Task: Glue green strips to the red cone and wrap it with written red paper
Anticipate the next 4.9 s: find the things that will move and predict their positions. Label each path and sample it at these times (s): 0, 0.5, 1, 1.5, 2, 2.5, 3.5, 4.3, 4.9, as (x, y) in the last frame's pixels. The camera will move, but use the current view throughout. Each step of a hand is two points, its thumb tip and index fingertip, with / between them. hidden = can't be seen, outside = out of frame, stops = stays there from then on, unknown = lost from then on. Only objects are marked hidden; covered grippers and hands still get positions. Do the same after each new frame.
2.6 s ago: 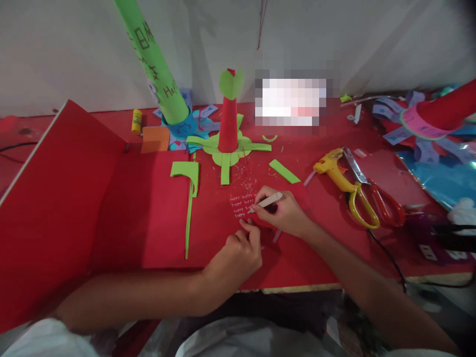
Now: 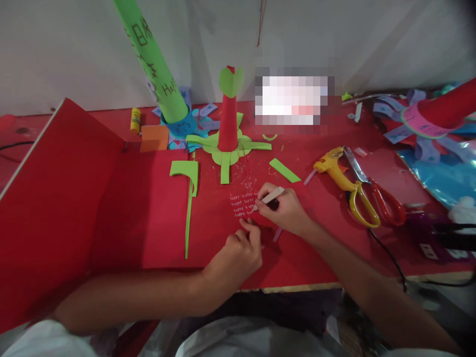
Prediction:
white pen: (269, 197) (271, 196) (272, 195) (274, 192) (289, 187) (299, 193) (284, 199) stops
left hand: (249, 238)/(246, 224) (248, 238)/(246, 224) (248, 238)/(248, 222) (251, 239)/(253, 228) (252, 236)/(257, 224) (255, 234)/(268, 226) (253, 237)/(264, 221) stops
right hand: (257, 202)/(262, 205) (259, 201)/(265, 204) (261, 200)/(266, 204) (263, 197)/(268, 200) (273, 189)/(280, 194) (284, 189)/(286, 190) (269, 202)/(273, 204) (268, 204)/(271, 207) (270, 202)/(276, 206)

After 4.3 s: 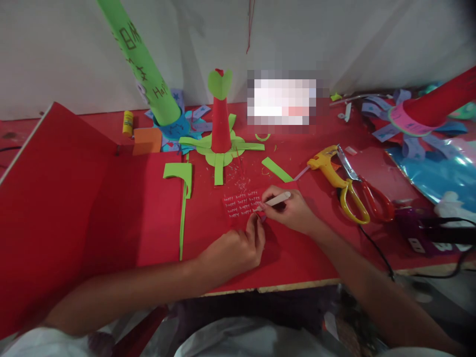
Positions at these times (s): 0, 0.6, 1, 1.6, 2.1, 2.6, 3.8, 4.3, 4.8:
left hand: (252, 240)/(260, 222) (252, 240)/(260, 221) (246, 238)/(253, 218) (246, 236)/(255, 224) (250, 236)/(255, 222) (241, 234)/(248, 223) (249, 240)/(255, 232) (250, 241)/(255, 232) (236, 238)/(245, 225)

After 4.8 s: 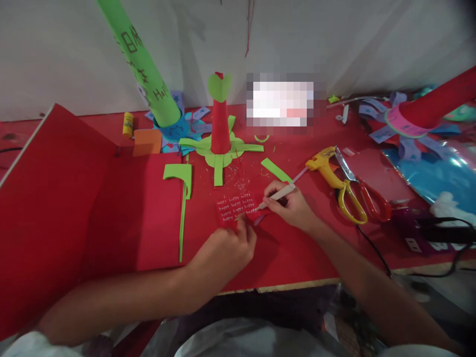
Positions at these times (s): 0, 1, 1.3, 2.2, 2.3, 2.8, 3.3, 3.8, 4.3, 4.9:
white pen: (277, 195) (260, 184) (270, 166) (267, 179) (264, 181) (264, 183) stops
left hand: (236, 238)/(245, 226) (238, 189)/(242, 190) (236, 192)/(238, 194) (228, 192)/(237, 198) stops
right hand: (262, 199)/(267, 202) (252, 198)/(244, 188) (256, 167)/(249, 168) (251, 177)/(248, 181) (249, 180)/(245, 181) (250, 188)/(253, 188) stops

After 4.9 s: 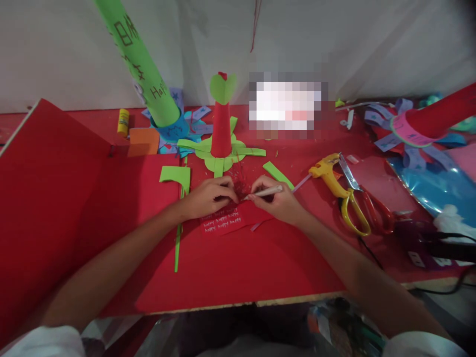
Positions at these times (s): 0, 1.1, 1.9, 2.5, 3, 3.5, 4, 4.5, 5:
white pen: (266, 192) (280, 186) (288, 179) (310, 176) (322, 163) (280, 174) (272, 187) (271, 192) (268, 191)
yellow glue gun: (326, 170) (326, 170) (324, 171) (328, 168) (340, 165) (335, 165) stops
right hand: (249, 196)/(254, 197) (266, 181)/(263, 179) (286, 187)/(277, 183) (302, 190)/(296, 184) (313, 178)/(307, 174) (265, 180)/(271, 185) (265, 184)/(252, 186) (251, 198)/(252, 198) (253, 196)/(256, 196)

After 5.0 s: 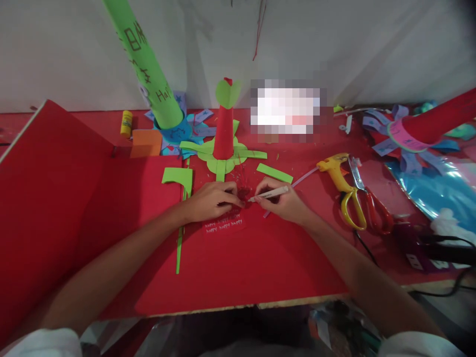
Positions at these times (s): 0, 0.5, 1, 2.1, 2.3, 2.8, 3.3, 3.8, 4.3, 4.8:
white pen: (270, 193) (270, 193) (271, 194) (273, 192) (274, 190) (275, 190) (275, 190) (276, 190) (276, 189) (282, 185)
right hand: (255, 198)/(257, 198) (256, 198)/(259, 198) (256, 199)/(259, 200) (259, 195)/(263, 197) (259, 195)/(263, 196) (260, 194)/(264, 196) (261, 195)/(266, 197) (261, 194)/(266, 196) (262, 195)/(267, 197) (268, 188)/(273, 191)

